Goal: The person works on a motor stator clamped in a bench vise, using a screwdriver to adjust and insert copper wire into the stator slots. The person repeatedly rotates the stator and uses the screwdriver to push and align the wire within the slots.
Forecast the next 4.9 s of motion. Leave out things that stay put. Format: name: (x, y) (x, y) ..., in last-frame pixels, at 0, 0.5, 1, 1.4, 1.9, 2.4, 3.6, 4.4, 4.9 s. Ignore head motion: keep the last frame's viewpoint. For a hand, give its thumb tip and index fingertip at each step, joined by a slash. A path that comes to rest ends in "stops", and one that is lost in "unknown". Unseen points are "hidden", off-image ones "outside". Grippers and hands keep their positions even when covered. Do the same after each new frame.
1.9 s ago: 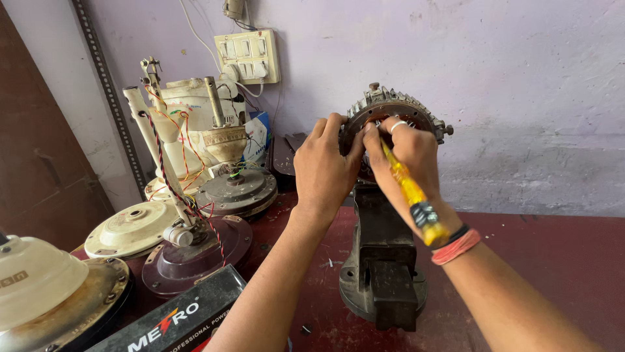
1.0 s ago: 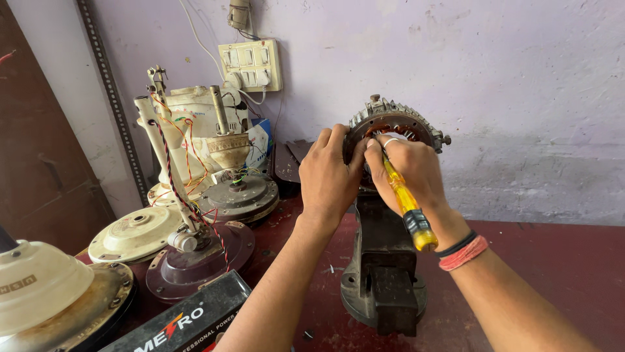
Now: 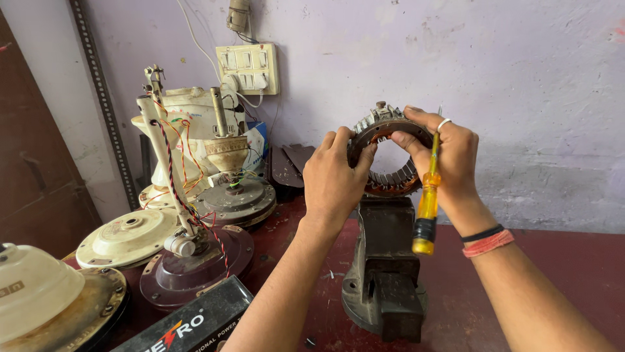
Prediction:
yellow-handled screwdriver: (430, 191) (434, 173) (444, 179) (444, 193) (459, 175) (550, 283) (568, 347) (563, 341) outside
motor stator with copper windings: (392, 154) (390, 155) (386, 156) (383, 159) (391, 162) (384, 174) (382, 174) (370, 216) (374, 233)
dark metal bench vise: (387, 270) (387, 270) (387, 270) (387, 270) (387, 270) (387, 270) (418, 220) (385, 261) (394, 298)
left hand: (375, 145)/(353, 144) (375, 146)/(353, 142) (372, 149)/(351, 146) (381, 137)/(352, 122) (344, 290)/(315, 266) (337, 336)/(320, 320) (423, 306)/(416, 293) (356, 289)/(344, 305) (392, 341)/(366, 346)
right hand: (395, 136)/(406, 111) (398, 133)/(408, 112) (394, 135)/(404, 116) (401, 123)/(413, 104) (418, 108)/(428, 87) (498, 226)/(492, 247) (523, 303)/(523, 333) (519, 301)/(524, 328) (494, 321)/(508, 342)

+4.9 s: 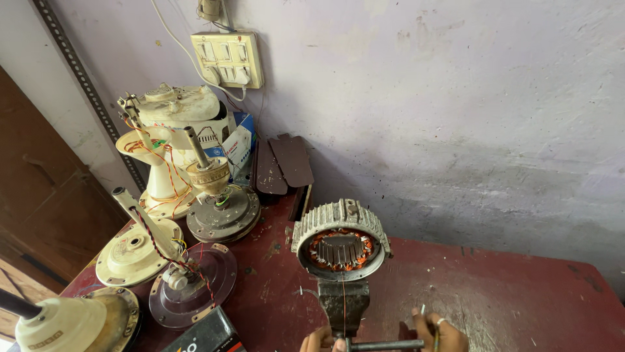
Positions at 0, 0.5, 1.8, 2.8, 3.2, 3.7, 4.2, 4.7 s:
motor stator with copper windings: (341, 242) (340, 235) (341, 240) (343, 241) (341, 238) (342, 238) (341, 223) (338, 218)
loose strand of copper wire: (345, 311) (345, 311) (345, 311) (345, 311) (345, 311) (345, 311) (345, 311) outside
left hand: (341, 328)/(325, 325) (347, 283)/(343, 281) (358, 337)/(360, 335) (350, 297)/(346, 290) (340, 317)/(324, 294) (343, 275)/(323, 250) (334, 250)/(330, 242) (348, 265)/(342, 264)
right hand: (417, 316)/(423, 330) outside (347, 270)/(349, 242) (347, 267)/(349, 244) (346, 263)/(350, 239) (348, 261)/(360, 242) (345, 244)/(346, 231) (342, 240)/(348, 225)

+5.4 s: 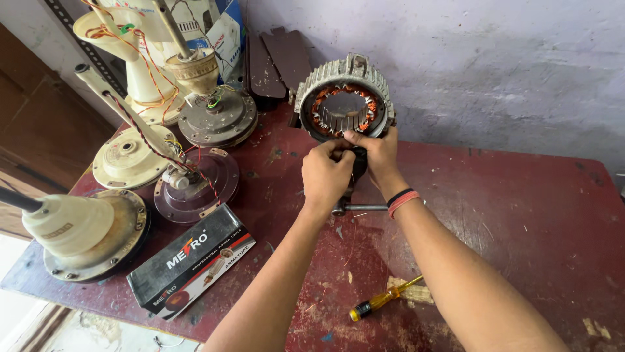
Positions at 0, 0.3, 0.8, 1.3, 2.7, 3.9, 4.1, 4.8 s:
left hand: (349, 151)/(346, 145) (346, 167)/(350, 161) (355, 160)/(344, 157) (347, 228)/(348, 226) (342, 164)/(342, 152) (345, 157)/(355, 142) (344, 157)/(355, 141) (349, 155)/(353, 142)
right hand: (347, 134)/(353, 121) (348, 135)/(353, 125) (348, 134)/(354, 124) (348, 134)/(353, 124) (350, 148)/(364, 123) (356, 197)/(360, 183) (340, 194)/(357, 192) (366, 214)/(370, 212)

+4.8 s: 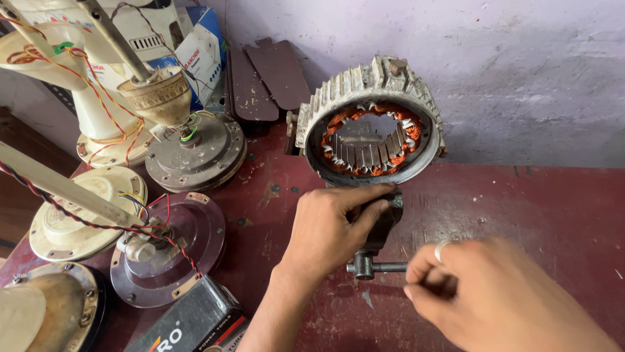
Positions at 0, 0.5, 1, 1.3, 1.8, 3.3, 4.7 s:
loose strand of copper wire: hidden (392, 269) (401, 288) (361, 260) hidden (358, 284) (364, 252)
left hand: (386, 206)/(390, 185) (379, 193)/(377, 182) (361, 175)/(357, 180) (365, 182)/(354, 182) (358, 181)/(353, 153) (349, 205)/(344, 147) (318, 181)/(280, 140)
right hand: (417, 290)/(421, 284) (394, 171)/(396, 168) (402, 259)/(405, 247) (379, 198)/(378, 185) (370, 190)/(382, 184) (375, 178)/(379, 159) (378, 186)/(383, 172)

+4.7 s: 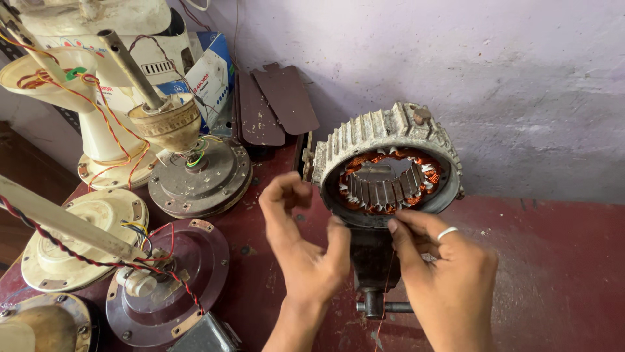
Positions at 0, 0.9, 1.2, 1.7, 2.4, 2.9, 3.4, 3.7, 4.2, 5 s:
loose strand of copper wire: (385, 295) (388, 293) (384, 301) (378, 298) (376, 266) (385, 297) stops
left hand: (335, 218)/(299, 177) (383, 215)/(370, 183) (385, 216)/(371, 182) (383, 216)/(368, 176) (388, 223)/(374, 187) (390, 217)/(368, 169) (385, 211)/(373, 176) (382, 211)/(368, 170) (381, 212)/(373, 180) (382, 212)/(369, 177)
right hand: (397, 225)/(401, 210) (394, 225)/(399, 209) (402, 246)/(393, 229) (394, 263)/(402, 257) outside (409, 215)/(454, 152) (389, 210)/(403, 176) (388, 217)/(401, 178) (393, 209)/(405, 171) (473, 337)/(471, 295)

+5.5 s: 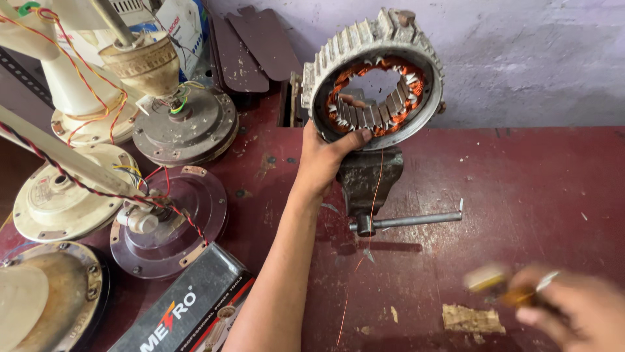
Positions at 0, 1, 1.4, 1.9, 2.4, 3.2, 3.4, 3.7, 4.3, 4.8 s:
yellow-handled screwdriver: (522, 296) (446, 164) (429, 150) (426, 172) (395, 179) (383, 157) (386, 150) (420, 135) (461, 76) (455, 74)
right hand: (514, 309)/(506, 293) (396, 168)/(407, 162) (390, 168)/(400, 162) (383, 163)/(392, 159) (368, 161)/(376, 159) (360, 154)/(367, 151) (361, 151)/(369, 146) (378, 155)/(385, 149) (416, 149)/(419, 139) (419, 145)/(425, 141)

